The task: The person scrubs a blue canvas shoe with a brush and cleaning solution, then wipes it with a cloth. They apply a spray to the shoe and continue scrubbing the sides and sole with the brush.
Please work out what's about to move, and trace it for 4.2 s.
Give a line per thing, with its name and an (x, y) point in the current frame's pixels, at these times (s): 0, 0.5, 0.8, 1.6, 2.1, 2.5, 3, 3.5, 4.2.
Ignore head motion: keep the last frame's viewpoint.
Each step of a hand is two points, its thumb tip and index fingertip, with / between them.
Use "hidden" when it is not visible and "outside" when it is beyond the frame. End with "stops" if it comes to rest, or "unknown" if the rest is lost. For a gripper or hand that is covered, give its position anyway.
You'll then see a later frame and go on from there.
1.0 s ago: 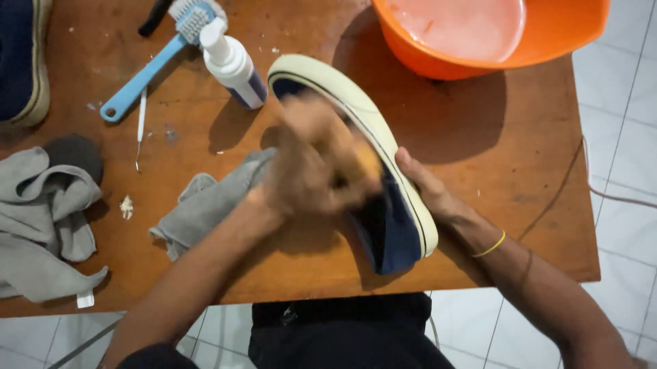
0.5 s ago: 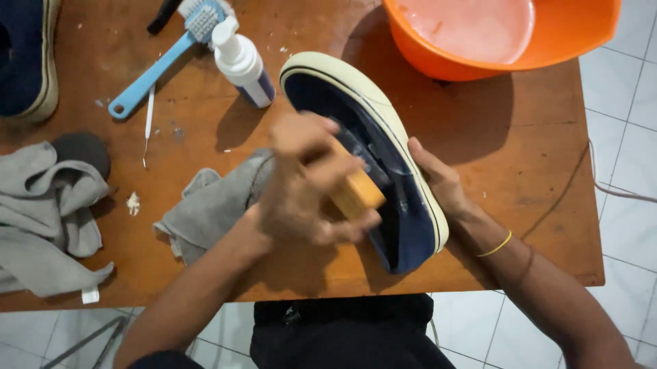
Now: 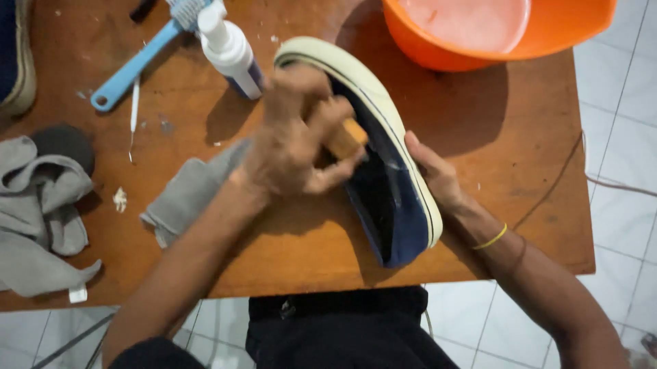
blue canvas shoe: (372, 154) (379, 165) (372, 164) (351, 175) (356, 166) stops
wooden scrub brush: (335, 128) (353, 154) (342, 144) (269, 123) (297, 128) (301, 129) (376, 150) (347, 123) (295, 128)
left hand: (364, 183)/(365, 152) (367, 191)/(370, 154) (381, 214)/(363, 181) (246, 113)/(274, 96) (290, 126)/(305, 107) (299, 128)/(312, 107) (406, 173)/(390, 124) (387, 149)/(364, 107) (337, 141)/(297, 102)
right hand: (409, 140)/(371, 148) (407, 146)/(379, 160) (404, 132)/(386, 169) (384, 147)/(369, 138) (383, 195)/(394, 131) (395, 178)/(412, 147) (399, 178)/(430, 187) (391, 176)/(421, 183) (438, 323)/(427, 292)

